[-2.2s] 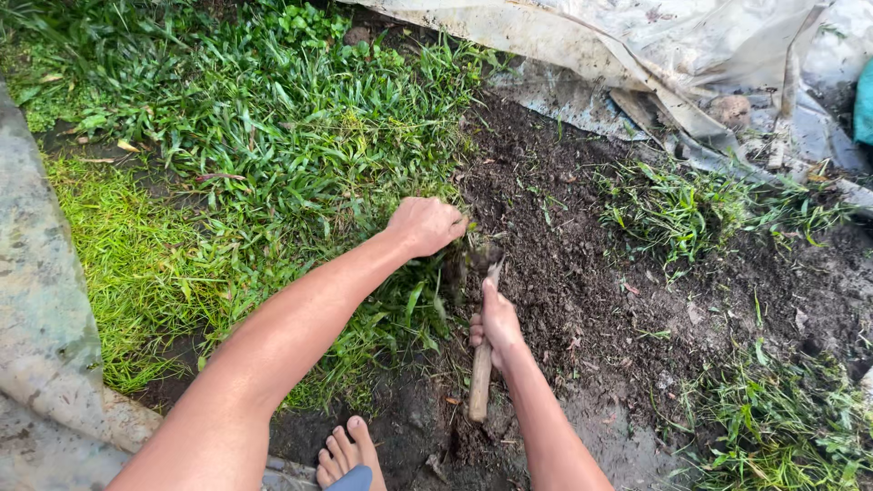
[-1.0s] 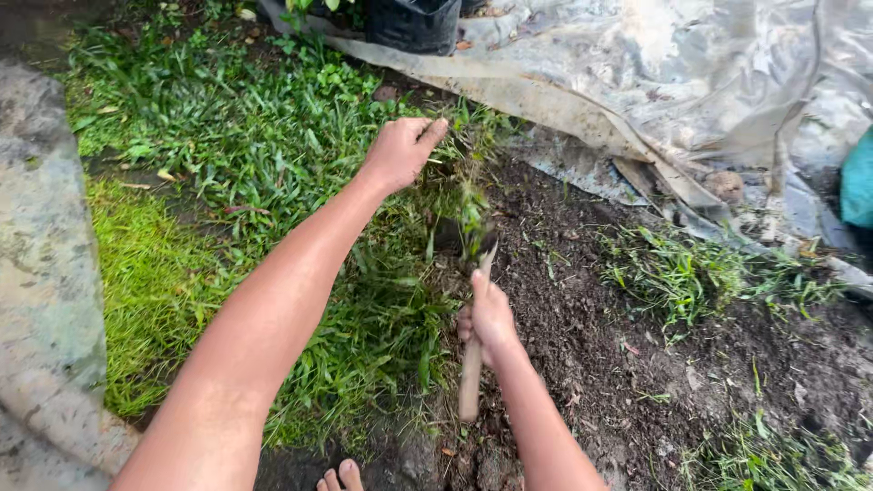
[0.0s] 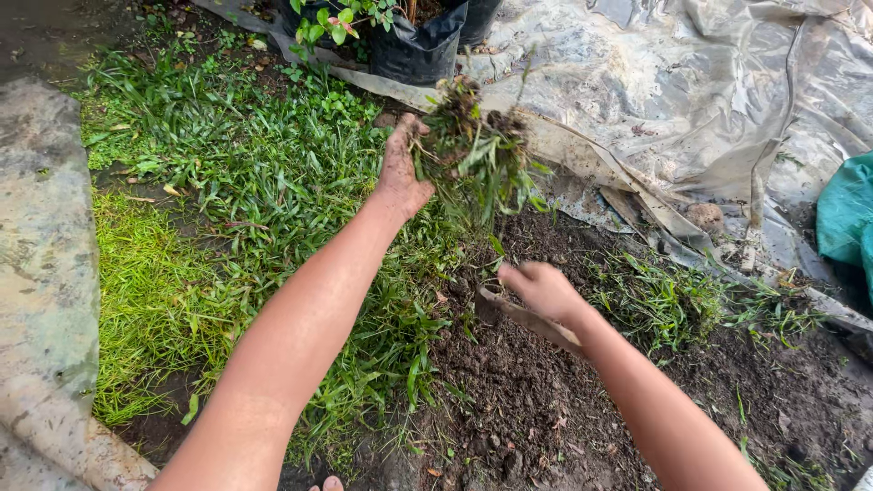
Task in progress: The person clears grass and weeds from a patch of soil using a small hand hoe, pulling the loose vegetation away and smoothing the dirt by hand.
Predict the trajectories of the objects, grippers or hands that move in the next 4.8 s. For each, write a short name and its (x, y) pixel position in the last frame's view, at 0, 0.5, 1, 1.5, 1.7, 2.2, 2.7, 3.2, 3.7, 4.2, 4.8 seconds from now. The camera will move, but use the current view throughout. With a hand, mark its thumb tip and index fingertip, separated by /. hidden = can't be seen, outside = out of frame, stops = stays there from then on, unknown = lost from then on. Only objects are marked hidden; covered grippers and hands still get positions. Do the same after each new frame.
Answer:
small hand hoe with wooden handle: (525, 316) (554, 263) (554, 263) (561, 296) (587, 301) (669, 211) (617, 225) (655, 209) (596, 206) (647, 193) (621, 208)
grass clump with soil-covered roots: (473, 143) (485, 175) (456, 206) (447, 219) (451, 215) (507, 193) (502, 222) (503, 195) (494, 207) (494, 175) (486, 156)
left hand: (409, 115)/(424, 133) (463, 184)/(465, 184) (461, 212)/(449, 195) (454, 221)/(451, 220) (438, 206)/(438, 214) (507, 197)/(497, 187) (496, 217)/(490, 222) (493, 192)/(489, 173) (485, 202)/(486, 184) (481, 174)/(469, 159) (480, 163)/(471, 153)
right hand: (504, 267)/(512, 279) (496, 204)/(496, 204) (518, 221)/(519, 207) (564, 299)/(559, 285) (580, 303)/(579, 299) (664, 213)/(654, 226) (608, 246)/(638, 249) (631, 220)/(633, 235) (587, 226)/(615, 235) (623, 213)/(636, 224) (604, 227)/(623, 237)

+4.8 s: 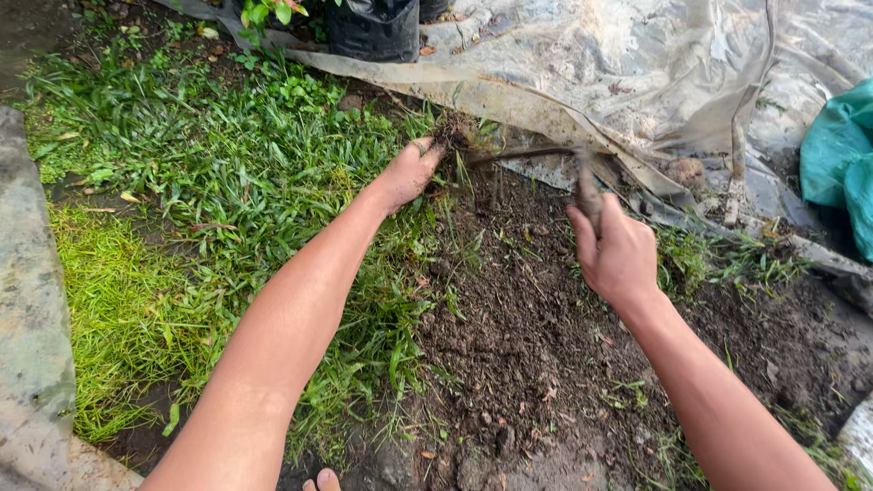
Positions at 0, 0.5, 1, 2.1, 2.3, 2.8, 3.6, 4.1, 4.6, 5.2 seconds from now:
small hand hoe with wooden handle: (587, 188) (606, 165) (607, 167) (583, 211) (577, 222) (686, 286) (644, 334) (474, 341) (421, 369) (409, 371)
grass clump with soil-covered roots: (450, 142) (463, 154) (469, 168) (471, 181) (471, 189) (499, 280) hidden hidden hidden hidden
left hand: (444, 150)/(435, 140) (450, 156)/(437, 143) (458, 168)/(448, 160) (465, 177)/(450, 166) (460, 187)/(452, 183) (494, 303)/(467, 291) (409, 366)/(407, 303) (382, 349)/(373, 318) (371, 365)/(368, 364) (366, 373)/(362, 377)
right hand: (572, 210)/(592, 218) (584, 185)/(591, 197) (590, 187)/(602, 198) (568, 205)/(577, 228) (563, 215)/(573, 239) (681, 263)/(676, 292) (635, 311)/(631, 341) (463, 313)/(469, 345) (415, 349)/(414, 382) (401, 352)/(403, 384)

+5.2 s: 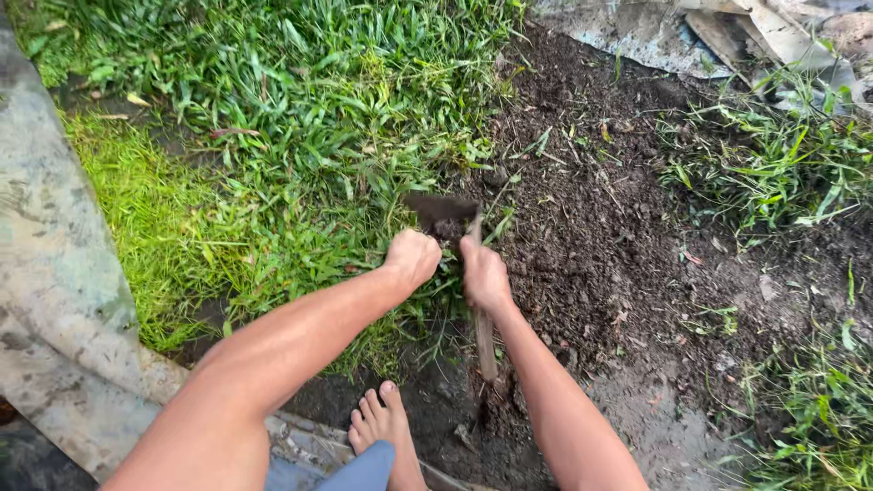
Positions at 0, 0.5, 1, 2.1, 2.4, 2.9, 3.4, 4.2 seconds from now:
small hand hoe with wooden handle: (476, 259) (484, 282) (484, 283) (474, 149) (484, 184) (486, 227) (482, 227) (493, 223)
left hand: (426, 257)/(422, 261) (418, 275)/(419, 271) (411, 272)/(411, 271) (434, 272)/(418, 237) (439, 273)/(426, 254) (433, 260)/(421, 242) (441, 245)/(434, 257) (414, 279)/(414, 279)
right hand: (467, 239)/(467, 271) (472, 266)/(481, 296) (474, 266)/(479, 296) (464, 154)/(489, 153) (465, 179)/(485, 185) (464, 217)/(480, 226) (466, 225)/(483, 228) (476, 215)/(496, 236)

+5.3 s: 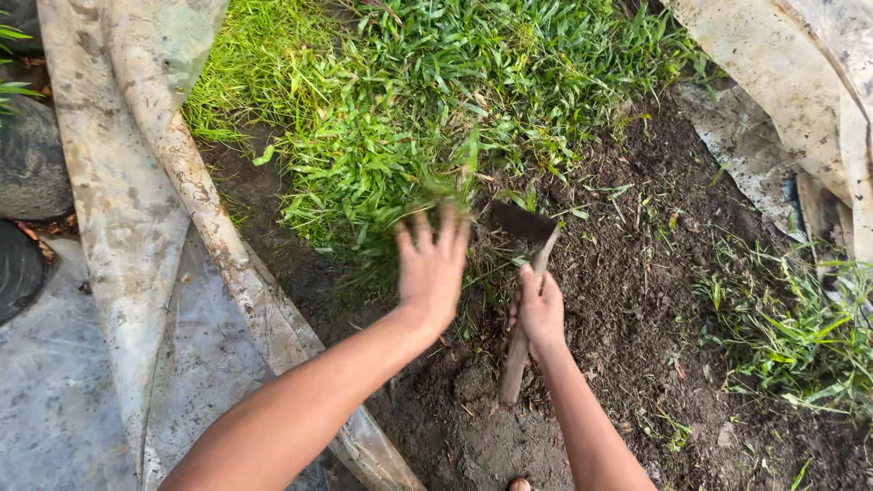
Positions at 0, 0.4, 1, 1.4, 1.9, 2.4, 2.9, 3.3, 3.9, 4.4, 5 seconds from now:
small hand hoe with wooden handle: (535, 276) (552, 276) (509, 252) (524, 297) (495, 281) (496, 291) (530, 258) (522, 290) (512, 293) (490, 350) (483, 363)
large leafy grass clump with roots: (426, 232) (440, 233) (431, 233) (442, 245) (429, 240) (428, 253) (441, 256) (447, 257) (446, 263) (427, 287) (398, 315)
left hand: (442, 283)/(457, 211) (482, 282)/(491, 224) (464, 256)/(470, 232) (464, 272)/(469, 240) (457, 268)/(453, 236) (453, 264)/(451, 233) (481, 271)/(471, 225) (459, 258)/(464, 256) (461, 276)/(463, 253) (430, 299)/(441, 285) (395, 340)/(403, 322)
right hand: (522, 268)/(521, 290) (556, 256)/(543, 287) (516, 226)/(503, 258) (523, 274)/(516, 312) (504, 256)/(488, 278) (498, 267)/(483, 293) (537, 231)/(524, 256) (516, 272)/(514, 301) (506, 275)/(502, 302) (486, 327)/(485, 355) (474, 339)/(477, 365)

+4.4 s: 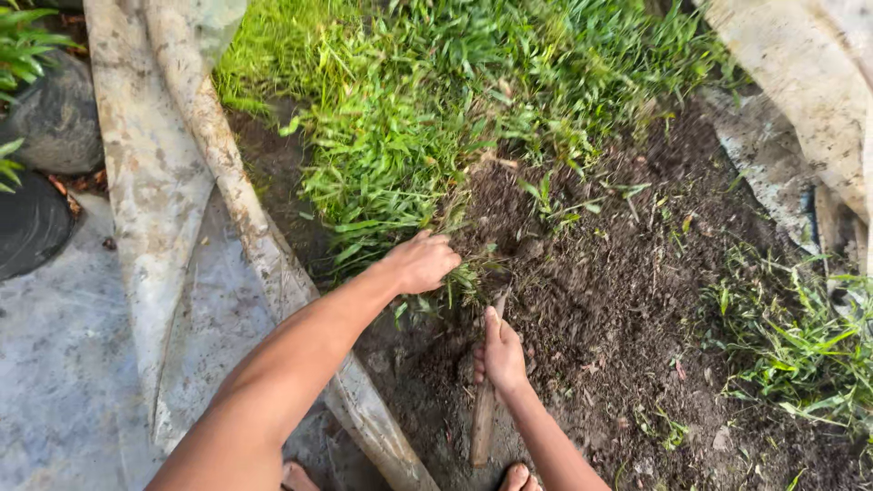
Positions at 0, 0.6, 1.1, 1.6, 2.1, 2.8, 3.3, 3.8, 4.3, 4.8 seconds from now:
small hand hoe with wooden handle: (492, 334) (484, 346) (520, 303) (566, 295) (525, 287) (546, 281) (529, 299) (543, 284) (483, 315) (532, 266)
large leafy grass clump with roots: (434, 267) (403, 293) (406, 269) (455, 262) (438, 272) (447, 264) (420, 264) (424, 250) (418, 268) (395, 268)
left hand: (436, 280)/(448, 267) (398, 317)/(407, 301) (437, 269)/(373, 226) (452, 257)/(436, 206) (426, 244)/(427, 238) (439, 235)/(412, 209) (441, 277)/(415, 263) (407, 253)/(376, 239) (440, 235)/(384, 235) (359, 263)/(354, 258)
right hand: (490, 311)/(486, 339) (477, 322)/(478, 348) (518, 288)/(513, 312) (562, 299)/(546, 315) (517, 283)/(509, 305) (537, 280)/(531, 305) (519, 295)/(520, 318) (532, 280)/(530, 301) (475, 307)/(476, 328) (521, 265)/(511, 283)

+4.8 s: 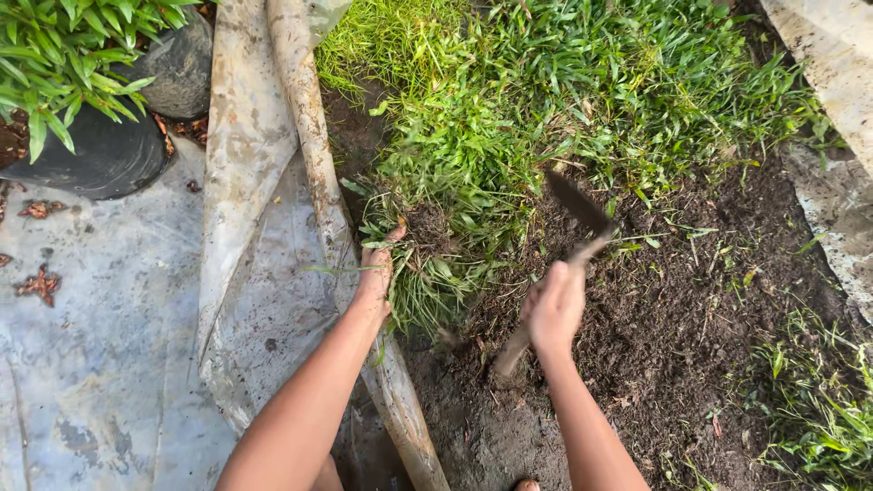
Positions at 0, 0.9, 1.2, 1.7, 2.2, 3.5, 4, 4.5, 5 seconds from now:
small hand hoe with wooden handle: (570, 267) (560, 277) (526, 292) (550, 299) (518, 294) (554, 271) (538, 281) (559, 270) (693, 341)
large leafy grass clump with roots: (428, 248) (447, 239) (441, 233) (446, 241) (437, 237) (449, 224) (461, 240) (466, 228) (599, 242)
left hand: (397, 235)/(390, 231) (423, 244)/(410, 233) (422, 240)/(410, 245) (422, 239)/(419, 230) (406, 223)/(422, 227) (416, 223)/(430, 219) (427, 229)/(430, 205) (430, 203)/(438, 198) (604, 226)/(591, 233)
right hand: (559, 265)/(545, 281) (546, 285)/(534, 299) (518, 301)/(516, 310) (530, 304)/(533, 301) (509, 303)/(510, 311) (524, 272)/(540, 277) (523, 285)/(526, 302) (539, 276)/(534, 286) (679, 340)/(657, 355)

